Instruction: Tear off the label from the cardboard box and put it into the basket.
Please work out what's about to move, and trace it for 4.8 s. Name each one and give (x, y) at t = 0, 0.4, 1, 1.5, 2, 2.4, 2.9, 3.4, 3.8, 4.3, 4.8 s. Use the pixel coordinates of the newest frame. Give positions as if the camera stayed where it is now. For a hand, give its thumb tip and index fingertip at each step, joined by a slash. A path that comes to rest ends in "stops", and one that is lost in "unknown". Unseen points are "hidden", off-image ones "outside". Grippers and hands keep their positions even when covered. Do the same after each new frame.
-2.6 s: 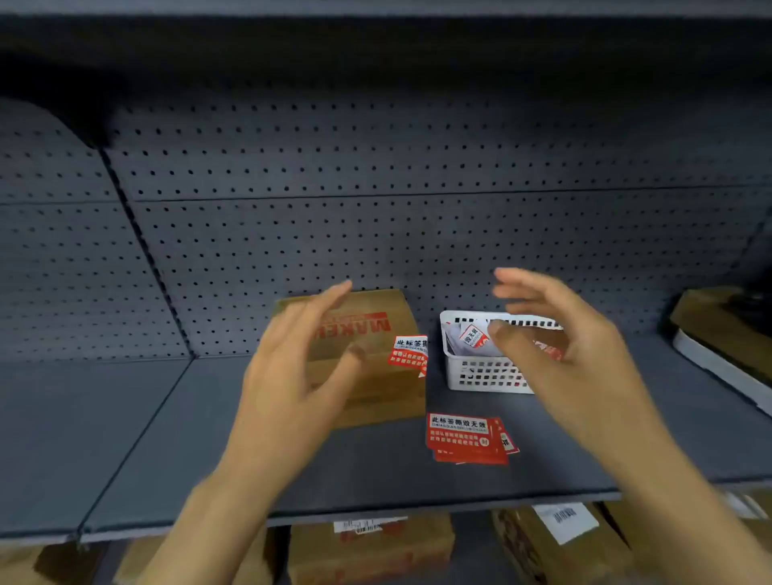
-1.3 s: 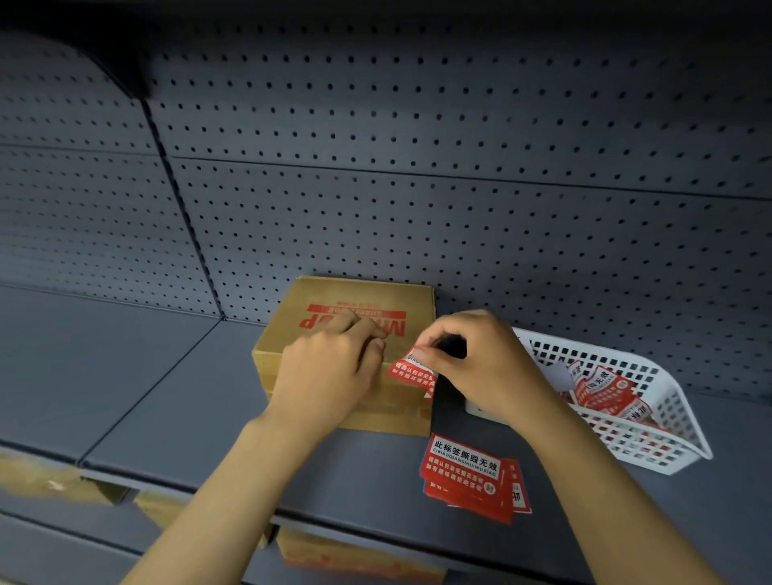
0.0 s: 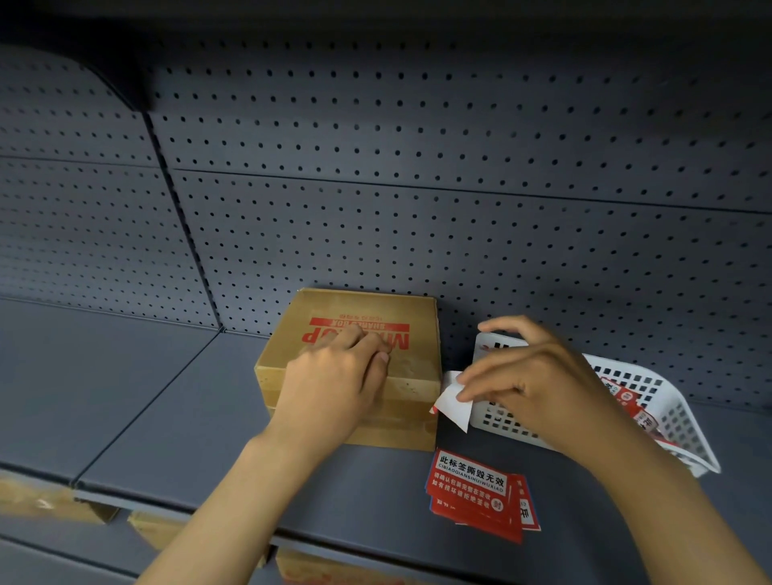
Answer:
torn red and white label: (452, 402) (455, 401) (473, 413) (538, 394) (565, 368) (563, 358) (530, 357) (543, 381) (624, 392) (620, 378) (582, 368)
left hand: (382, 349)/(379, 357) (380, 352)/(376, 360) (404, 364)/(382, 352) (592, 459)/(567, 361) (548, 363)/(560, 351) (553, 356)/(566, 349) (527, 354)/(513, 306) (547, 354)/(544, 357) (604, 361)/(615, 330) (607, 342)/(640, 350) (525, 346)/(526, 286)
right hand: (472, 399)/(458, 402) (490, 364)/(474, 339) (497, 392)/(495, 422) (547, 372)/(548, 406) (580, 373)/(574, 384) (576, 367)/(556, 358) (559, 362)/(537, 385) (576, 367)/(549, 383) (612, 385)/(615, 361) (644, 385)/(637, 374) (612, 354)/(596, 348)

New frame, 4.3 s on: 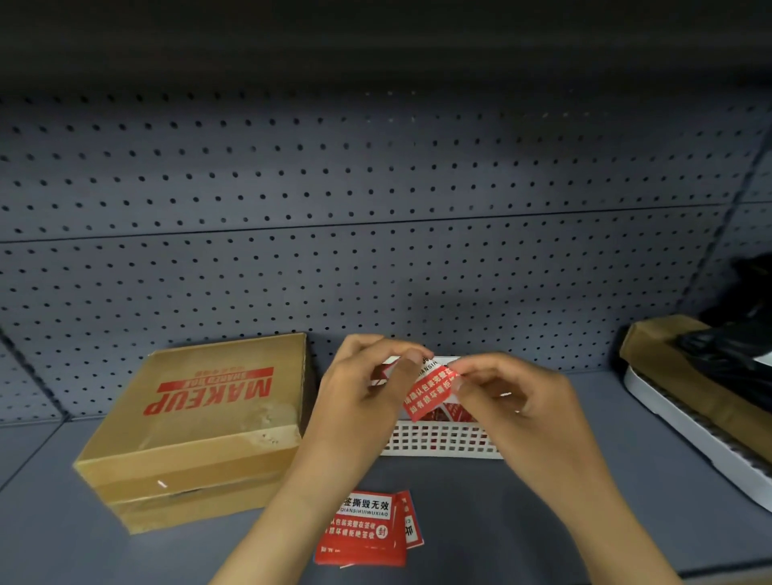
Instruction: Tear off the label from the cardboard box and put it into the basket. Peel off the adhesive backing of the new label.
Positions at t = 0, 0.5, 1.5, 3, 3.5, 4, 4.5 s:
torn red and white label: (429, 387) (425, 378) (452, 402) hidden hidden hidden hidden
whole red and white label: (361, 519) (361, 519) (361, 519) (266, 432) (255, 449) (245, 445) (237, 450)
left hand: (421, 355)/(441, 358) (367, 370)/(348, 315) (355, 514)/(360, 467) (252, 500)/(274, 493) (273, 479)/(219, 477) (237, 489)/(150, 477) (259, 467)/(147, 492)
right hand: (460, 385)/(448, 379) (449, 358)/(437, 355) (377, 451)/(366, 445) (253, 488)/(243, 451) (276, 472)/(265, 451) (258, 498)/(251, 461) (275, 479)/(267, 470)

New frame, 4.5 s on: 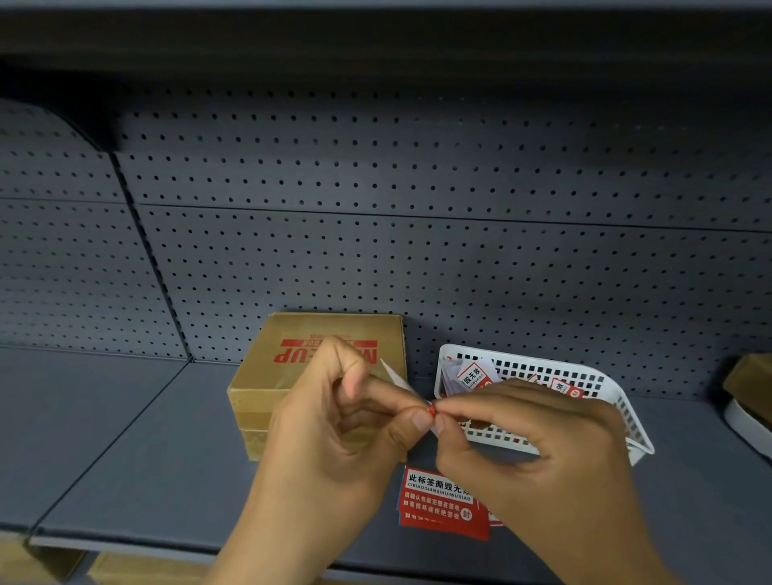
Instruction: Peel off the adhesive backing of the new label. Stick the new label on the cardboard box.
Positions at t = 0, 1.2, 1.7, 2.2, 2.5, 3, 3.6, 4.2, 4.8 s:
whole red and white label: (408, 387) (537, 384) outside outside (694, 346) (470, 352) (318, 387) (308, 435) (309, 427)
white backing paper: hidden (454, 380) (552, 368) (581, 382) (573, 385) (561, 389) (546, 394) stops
left hand: (432, 403)/(355, 402) (396, 370)/(384, 362) (533, 337)/(542, 315) (570, 361)/(561, 372) (693, 365)/(673, 333) (443, 342)/(465, 330) (288, 377)/(291, 372) (280, 425)/(266, 438) (282, 418)/(247, 446)
right hand: (446, 413)/(434, 407) (580, 370)/(570, 367) outside outside (705, 347)/(707, 348) (496, 345)/(490, 337) (354, 390)/(355, 398) (335, 438)/(345, 445) (335, 428)/(343, 436)

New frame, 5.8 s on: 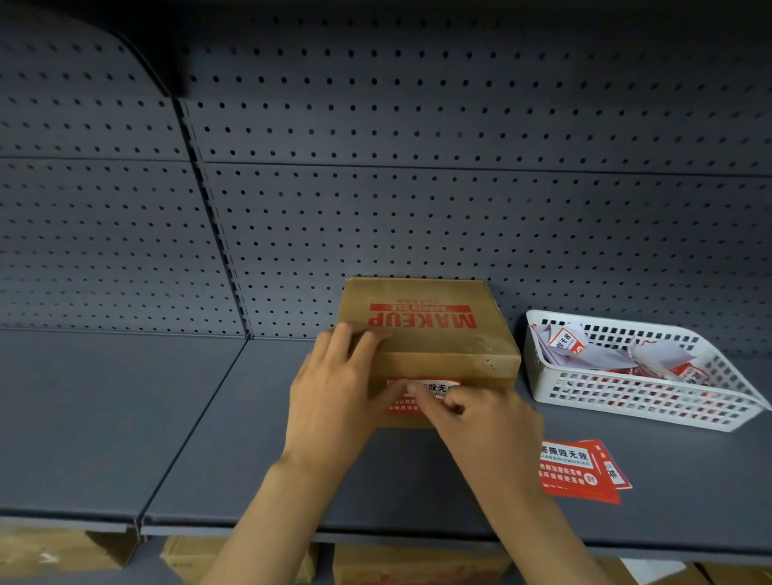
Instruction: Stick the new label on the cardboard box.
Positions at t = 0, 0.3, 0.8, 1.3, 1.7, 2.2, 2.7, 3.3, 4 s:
left hand: (406, 382)/(379, 343) (389, 383)/(381, 338) (404, 397)/(378, 340) (407, 412)/(381, 340) (395, 409)/(381, 340) (408, 420)/(379, 346) (391, 418)/(378, 343) (418, 387)/(386, 336) (392, 372)/(377, 324)
right hand: (409, 392)/(462, 436) (440, 387)/(496, 427) (411, 402)/(473, 434) (428, 407)/(489, 439) (436, 406)/(498, 438) (409, 411)/(465, 441) (441, 414)/(498, 445) (433, 404)/(492, 439) (519, 371)/(530, 383)

